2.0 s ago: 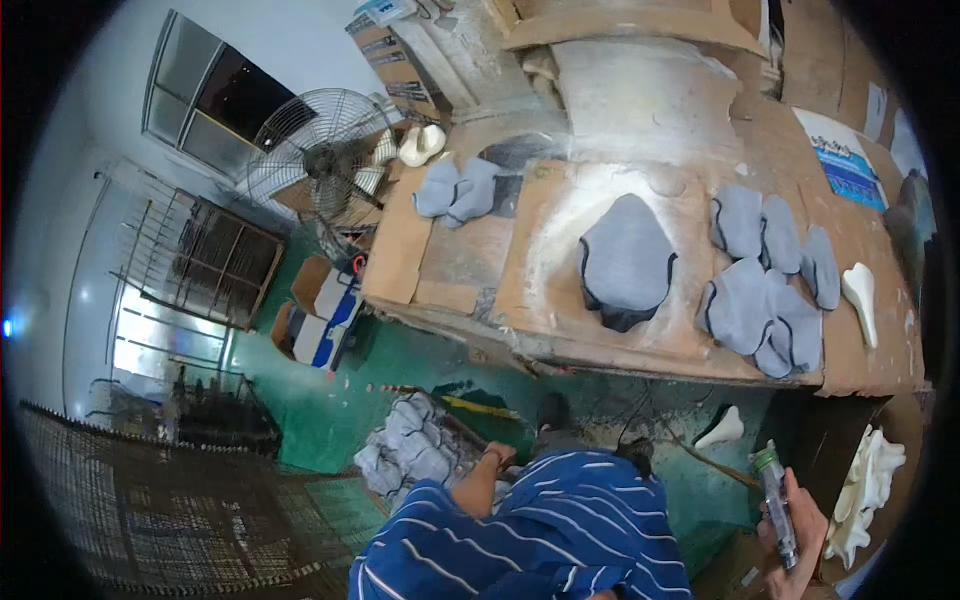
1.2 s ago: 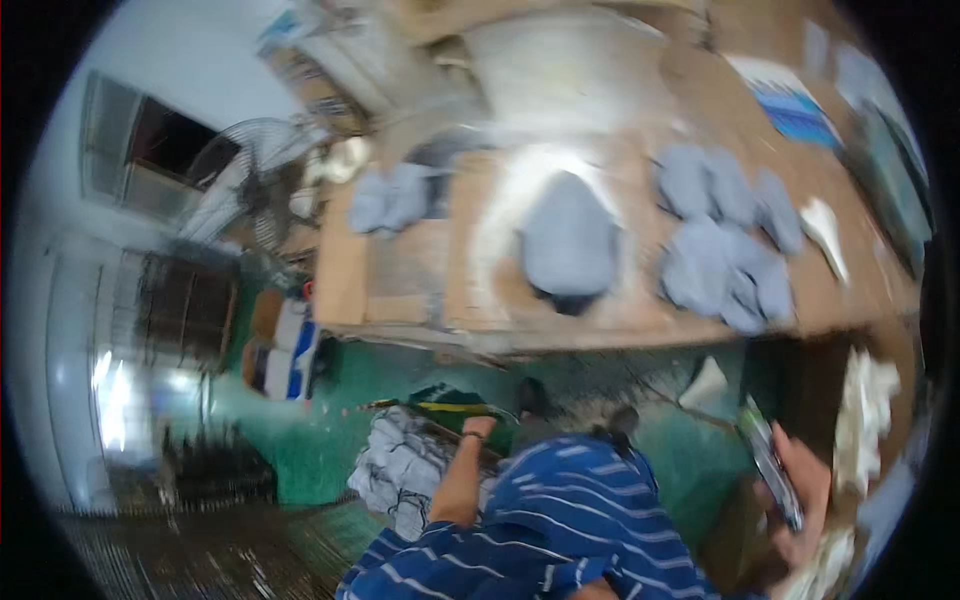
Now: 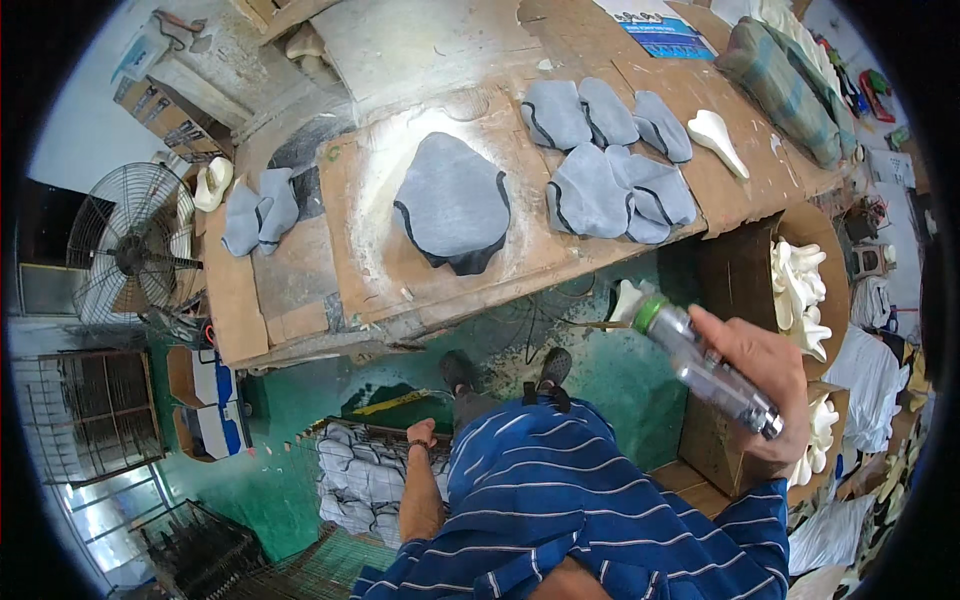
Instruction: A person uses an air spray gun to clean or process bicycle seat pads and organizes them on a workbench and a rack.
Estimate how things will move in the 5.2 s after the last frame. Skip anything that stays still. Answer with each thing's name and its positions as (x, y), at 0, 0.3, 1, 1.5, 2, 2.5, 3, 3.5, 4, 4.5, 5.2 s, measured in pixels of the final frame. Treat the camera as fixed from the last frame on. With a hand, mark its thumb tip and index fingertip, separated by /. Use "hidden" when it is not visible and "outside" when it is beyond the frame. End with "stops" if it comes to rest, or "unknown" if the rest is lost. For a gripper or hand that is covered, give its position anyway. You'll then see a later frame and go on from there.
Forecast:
metal air spray gun with green nozzle ring: (705, 367) (734, 367) (727, 362) (719, 364) (732, 395) (736, 413) (748, 428) (717, 449) (659, 434) (498, 412) (360, 402)
gray bicycle seat cover: (451, 196) (451, 196) (451, 196) (451, 196) (451, 196) (451, 196) (451, 196) (457, 191) (373, 178) (249, 279) (226, 262)
left hand: (429, 420)/(432, 421) (427, 424)/(431, 422) (443, 415)/(440, 419) (438, 413)/(441, 420) (436, 419)/(437, 414) (415, 367)/(411, 361) (423, 241)/(412, 217) (425, 222)/(417, 212) (310, 191)/(305, 182) (212, 272)/(210, 264) (261, 296)/(239, 294)
right hand: (706, 403)/(698, 310) (733, 406)/(734, 315) (731, 410)/(713, 346) (719, 399)/(701, 335) (732, 434)/(739, 341) (720, 429)/(738, 354) (736, 444)/(752, 376) (712, 469)/(725, 400) (655, 463)/(657, 393) (502, 440)/(492, 380) (342, 441)/(377, 368)

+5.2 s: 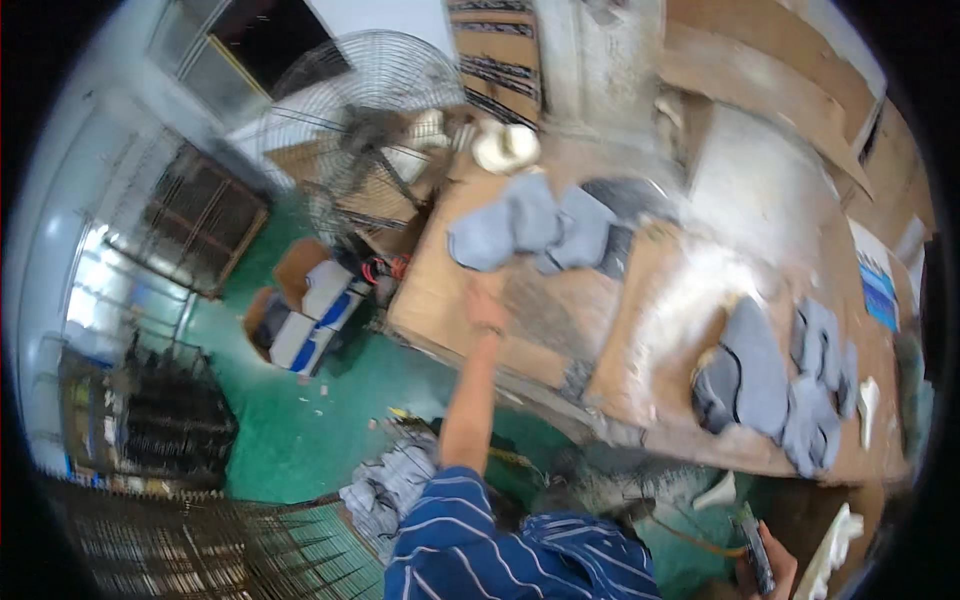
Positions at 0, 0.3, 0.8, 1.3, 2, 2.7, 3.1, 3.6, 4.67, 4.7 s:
metal air spray gun with green nozzle ring: (756, 550) (785, 555) (821, 589) hidden (830, 589) outside outside outside hidden hidden
left hand: (494, 298)/(471, 277) (547, 435)/(544, 430) (549, 519)/(546, 519) (572, 481)/(573, 476) (559, 491)/(560, 488) (564, 474)/(566, 475) (715, 387)/(715, 362) (728, 372)/(731, 354) (614, 442)/(620, 427) (600, 450)/(605, 437)
right hand: (751, 578)/(758, 526) (780, 579)/(792, 534) (817, 596)/(832, 559) unknown

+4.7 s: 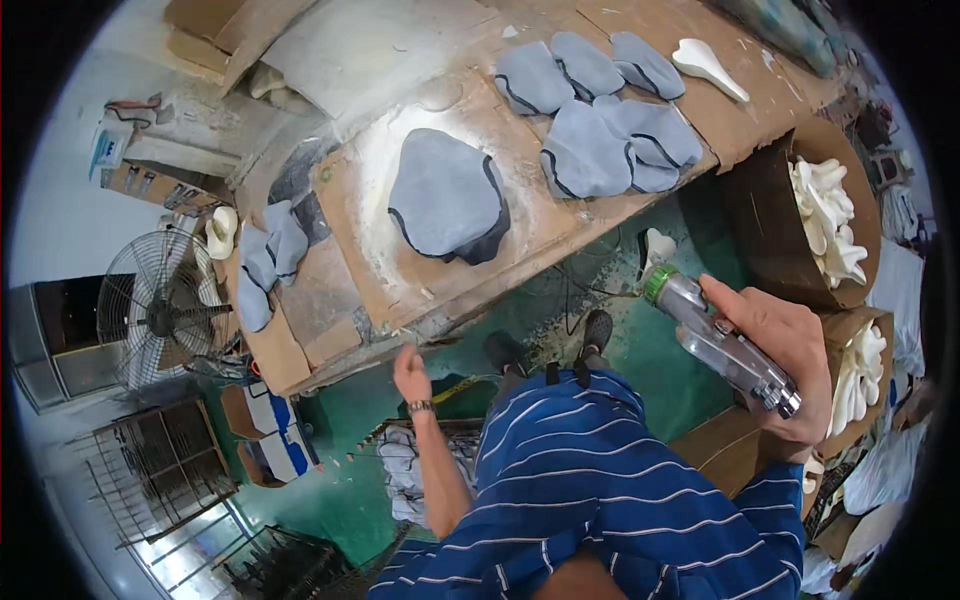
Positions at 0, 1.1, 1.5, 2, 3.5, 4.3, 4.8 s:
metal air spray gun with green nozzle ring: (720, 339) (717, 413) (729, 401) (732, 418) (606, 435) (603, 411) (406, 526)
gray bicycle seat cover: (446, 192) (446, 192) (446, 192) (443, 185) (328, 296) stops
left hand: (416, 356)/(413, 344) (450, 372)/(452, 369) (413, 266)/(396, 251) (415, 224)/(405, 216) (325, 349)/(326, 342) (459, 403)/(456, 399) (432, 363)/(430, 354)
right hand: (727, 422)/(713, 277) (707, 455)/(707, 336) (727, 411)/(724, 329) (730, 455)/(737, 349) (605, 473)/(615, 381) (583, 470)/(613, 338) (427, 524)/(376, 467)

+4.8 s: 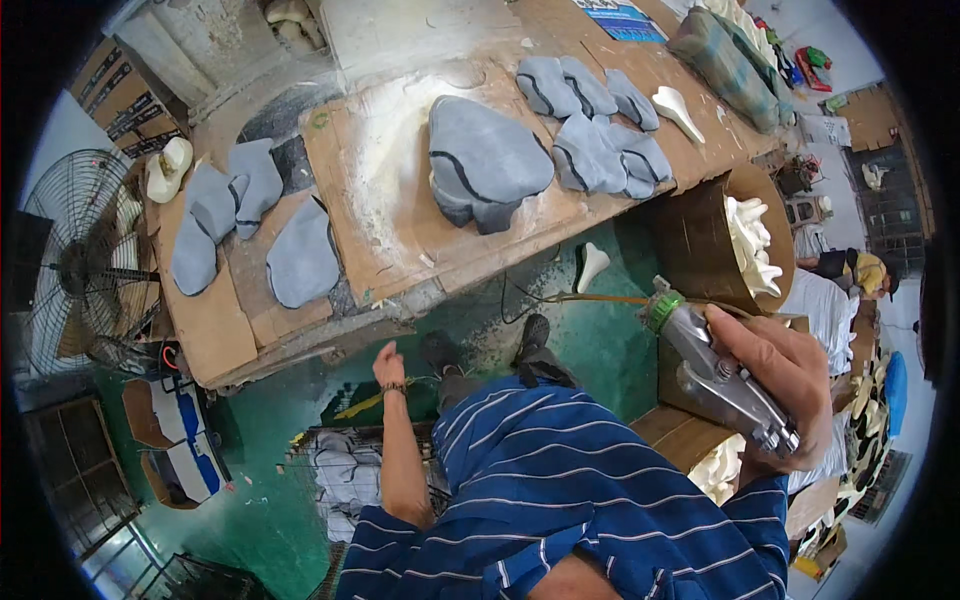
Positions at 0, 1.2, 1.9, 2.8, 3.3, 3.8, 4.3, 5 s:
metal air spray gun with green nozzle ring: (718, 375) (778, 337) (777, 245) (777, 234) (785, 250) (790, 268) (781, 289) (691, 275)
gray bicycle seat cover: (489, 151) (489, 151) (489, 151) (489, 151) (489, 151) (489, 151) (500, 140) (259, 234)
left hand: (395, 351)/(392, 341) (436, 172)/(429, 154) (431, 176)/(421, 152) (393, 329)/(380, 319) (412, 253)/(400, 236) (468, 189)/(460, 170) (476, 155)/(470, 147) (207, 217)/(201, 212)
right hand: (709, 384)/(723, 292) (771, 361)/(779, 299) (789, 282)/(768, 211) (789, 266)/(763, 201) (779, 280)/(774, 220) (790, 284)/(783, 228) (787, 305)/(773, 254) (700, 294)/(674, 258)

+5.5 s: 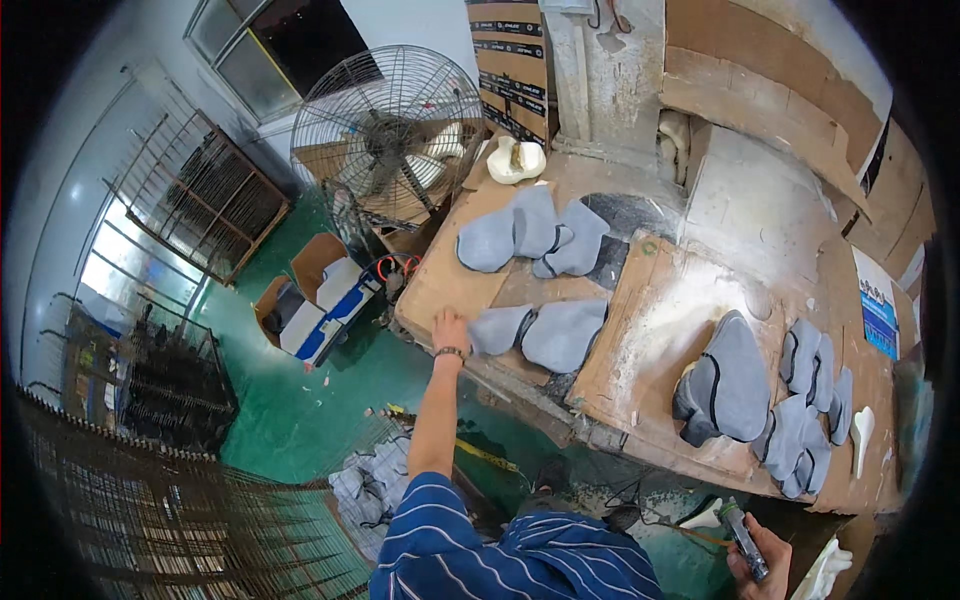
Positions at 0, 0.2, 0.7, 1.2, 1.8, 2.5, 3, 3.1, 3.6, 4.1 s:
metal air spray gun with green nozzle ring: (744, 541) (755, 541) (803, 562) (825, 574) (806, 574) outside outside outside outside (822, 584)
left hand: (464, 322)/(465, 318) (456, 331)/(457, 324) (484, 404)/(483, 393) (512, 482)/(517, 478) (519, 466)/(524, 462) (579, 432)/(582, 422) (732, 353)/(731, 340) (726, 363)/(725, 348) (699, 382)/(700, 360) (698, 388)/(700, 368)
right hand: (742, 557)/(750, 522) (755, 559)/(759, 526) (791, 584)/(820, 545) outside/(836, 552) outside/(828, 540) outside outside outside outside outside/(839, 557)

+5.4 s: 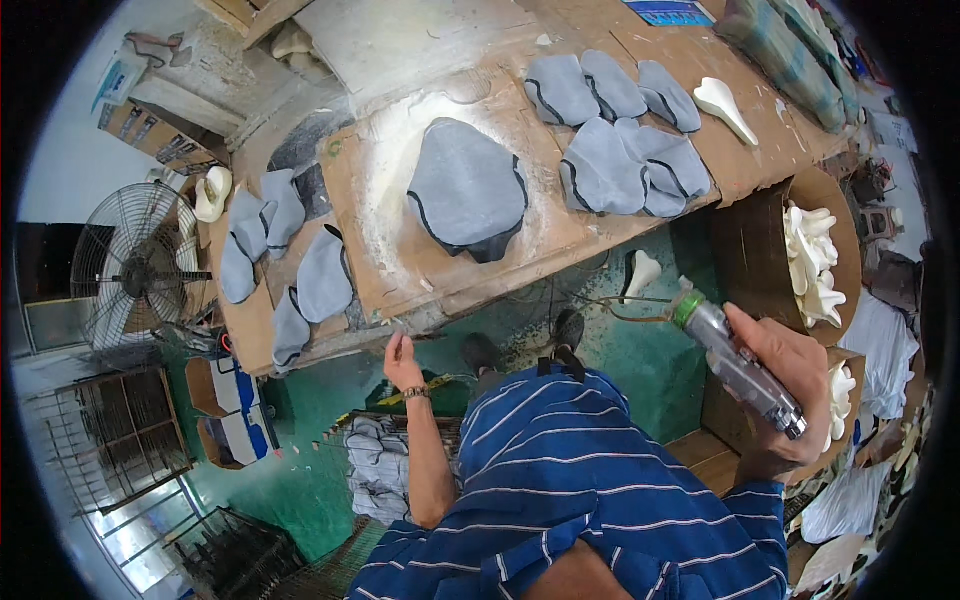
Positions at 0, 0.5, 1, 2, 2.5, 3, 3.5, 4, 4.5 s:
metal air spray gun with green nozzle ring: (738, 366) (755, 378) (763, 392) (682, 392) (538, 398) (342, 227) (373, 197) stops
gray bicycle seat cover: (466, 183) (466, 183) (466, 183) (370, 142) (236, 301) (264, 425) (342, 496) (338, 459) (366, 488)
left hand: (404, 336)/(397, 330) (390, 284)/(382, 275) (436, 219)/(427, 201) (316, 161)/(308, 153) (204, 313)/(198, 308) (249, 458)/(241, 454) (339, 528)/(333, 529) (336, 484)/(332, 485) (366, 501)/(370, 504)
right hand: (728, 410)/(732, 313) (745, 434)/(748, 335) (759, 452)/(758, 350) (677, 420)/(677, 349) (534, 420)/(530, 356) (351, 250)/(331, 202) (386, 238)/(374, 219) (399, 351)/(399, 342) (392, 349)/(390, 338)

